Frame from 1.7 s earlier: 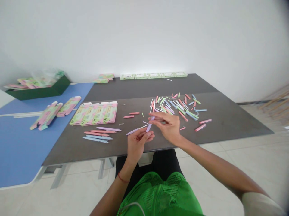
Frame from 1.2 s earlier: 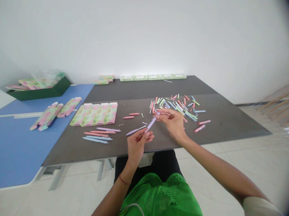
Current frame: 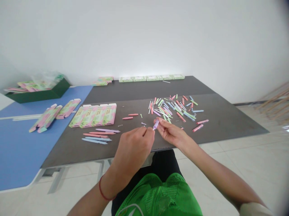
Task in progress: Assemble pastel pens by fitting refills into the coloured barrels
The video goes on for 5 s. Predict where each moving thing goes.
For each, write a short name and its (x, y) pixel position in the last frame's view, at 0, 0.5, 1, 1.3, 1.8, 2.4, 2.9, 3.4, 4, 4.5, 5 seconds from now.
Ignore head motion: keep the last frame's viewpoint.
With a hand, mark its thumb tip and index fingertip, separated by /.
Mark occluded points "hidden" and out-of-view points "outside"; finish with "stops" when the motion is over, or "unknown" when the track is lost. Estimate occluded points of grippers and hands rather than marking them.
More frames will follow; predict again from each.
purple upper pen barrel with clip: (156, 125) (155, 127) (154, 129) (153, 129) (152, 129) (150, 127) (153, 120) (155, 119) (155, 119) stops
left hand: (152, 133)/(150, 137) (155, 130)/(156, 127) (157, 132)/(156, 127) (156, 132)/(155, 128) (154, 131)/(156, 129) (149, 132)/(150, 128) (152, 132)/(149, 126) (152, 132)/(150, 127) (154, 132)/(152, 127) (149, 129)/(150, 128) (149, 130)/(150, 127)
right hand: (158, 120)/(159, 118) (153, 123)/(155, 122) (150, 124)/(153, 124) (151, 125)/(153, 124) (150, 128)/(152, 124) (153, 122)/(155, 121) (158, 117)/(160, 109) (158, 115)/(160, 107) (158, 114)/(158, 106) (155, 115)/(155, 108) (154, 113)/(155, 106)

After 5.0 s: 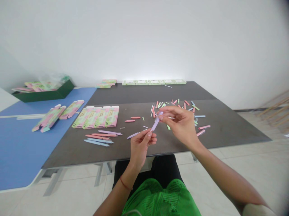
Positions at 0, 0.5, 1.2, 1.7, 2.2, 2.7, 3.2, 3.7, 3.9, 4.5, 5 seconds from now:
purple upper pen barrel with clip: (157, 122) (155, 123) (160, 117) (166, 141) (169, 142) (169, 144) (169, 138) (157, 134) (156, 135) (153, 135) (152, 136)
small pale pen clicker piece: hidden hidden (150, 129) (150, 134) (151, 133) (151, 134) (148, 134) (156, 140) (158, 139) hidden hidden
left hand: (152, 133)/(153, 131) (151, 133)/(151, 130) (151, 132)/(150, 131) (150, 136)/(150, 134) (149, 138)/(149, 133) (151, 138)/(152, 133) (146, 138)/(151, 134) (155, 148)/(159, 143) (157, 146)/(158, 143) (154, 141)/(153, 139) (150, 139)/(154, 133)
right hand: (159, 117)/(160, 110) (159, 117)/(161, 112) (164, 111)/(166, 107) (152, 135)/(151, 134) (155, 133)/(154, 132) (153, 136)/(152, 133) (160, 125)/(161, 124) (155, 129)/(155, 122) (154, 129)/(154, 123) (152, 131)/(149, 127) (150, 133)/(149, 129)

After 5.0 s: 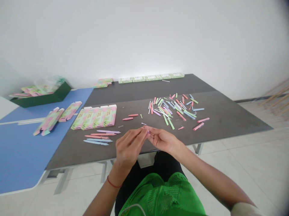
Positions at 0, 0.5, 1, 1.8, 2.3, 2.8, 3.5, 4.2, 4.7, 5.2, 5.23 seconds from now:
purple upper pen barrel with clip: (149, 132) (148, 135) (146, 131) (148, 139) (149, 138) (153, 137) (158, 129) (154, 131) (154, 132) (155, 134) (155, 134)
purple lower pen barrel with white refill: (133, 132) (133, 132) (133, 132) (133, 132) (133, 132) (132, 132) (135, 137) (141, 138) stops
left hand: (146, 136)/(150, 130) (147, 137)/(149, 133) (146, 132)/(146, 128) (148, 140)/(150, 136) (149, 143)/(148, 134) (130, 133)/(130, 135) (132, 141)/(132, 138) (137, 143)/(139, 139) (140, 139)/(139, 136) stops
right hand: (147, 130)/(146, 125) (146, 129)/(147, 127) (146, 130)/(147, 129) (146, 132)/(147, 132) (148, 132)/(149, 131) (152, 132)/(153, 130) (160, 125)/(162, 122) (159, 125)/(162, 124) (159, 127)/(163, 125) (154, 136)/(157, 137) (154, 135)/(158, 139)

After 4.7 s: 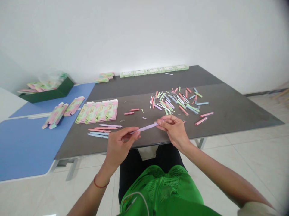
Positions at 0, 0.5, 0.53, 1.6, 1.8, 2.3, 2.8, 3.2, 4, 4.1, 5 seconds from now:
purple lower pen barrel with white refill: (140, 130) (139, 130) (139, 130) (136, 132) (138, 132) (138, 131) (137, 132) (140, 133) (138, 134) (138, 135) (143, 139)
left hand: (140, 133)/(139, 130) (138, 133)/(137, 130) (138, 134)/(138, 130) (141, 137)/(137, 125) (139, 132)/(139, 132) (139, 133)/(137, 132) (139, 134)/(137, 130) (140, 137)/(139, 133) (140, 137)/(139, 134) (140, 137)/(139, 134) (147, 141)/(145, 140)
right hand: (159, 121)/(163, 119) (154, 130)/(157, 131) (154, 129)/(158, 133) (152, 130)/(153, 132) (152, 130)/(153, 131) (152, 130)/(154, 132) (153, 131)/(153, 129) (164, 119)/(151, 126) (162, 120)/(154, 129) (162, 121)/(155, 129) (163, 119)/(162, 131)

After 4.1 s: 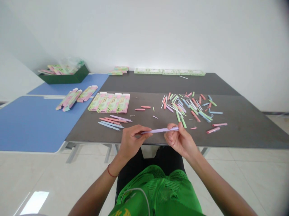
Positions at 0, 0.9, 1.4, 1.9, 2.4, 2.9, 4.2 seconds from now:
purple upper pen barrel with clip: (168, 130) (171, 128) (173, 127) (171, 139) (168, 146) (166, 141) (171, 134)
purple lower pen barrel with white refill: (151, 131) (156, 137) (156, 137) (155, 139) (158, 145) (150, 138) (152, 137)
left hand: (152, 134)/(151, 131) (159, 140)/(156, 138) (158, 140)/(156, 137) (155, 142)/(155, 138) (153, 147)/(159, 147) (154, 143)/(153, 138) (154, 140)/(153, 136)
right hand: (178, 122)/(169, 129) (180, 120)/(177, 132) (181, 118)/(172, 121) (170, 142)/(168, 137) (165, 145)/(168, 152) (165, 141)/(160, 139) (180, 125)/(169, 132)

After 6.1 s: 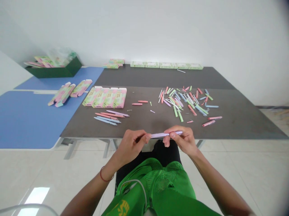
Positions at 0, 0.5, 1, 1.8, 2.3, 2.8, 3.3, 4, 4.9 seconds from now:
purple upper pen barrel with clip: (172, 133) (161, 132) (165, 127) (161, 121) (163, 121) (171, 117) (174, 128) (165, 128) (173, 119)
purple lower pen barrel with white refill: (154, 136) (150, 133) (151, 130) (146, 124) (144, 122) (138, 124) (140, 117) (140, 117) (138, 121)
left hand: (151, 136)/(147, 145) (148, 133)/(144, 138) (146, 130)/(144, 138) (144, 126)/(141, 131) (140, 126)/(138, 129) (137, 127)/(136, 126) (145, 130)/(147, 123) (165, 129)/(167, 127) (138, 125)/(140, 120)
right hand: (171, 134)/(165, 133) (161, 134)/(156, 135) (166, 124)/(161, 126) (161, 121)/(158, 121) (163, 122)/(160, 120) (173, 120)/(171, 117) (177, 128)/(174, 126) (167, 127)/(162, 121) (178, 122)/(176, 117)

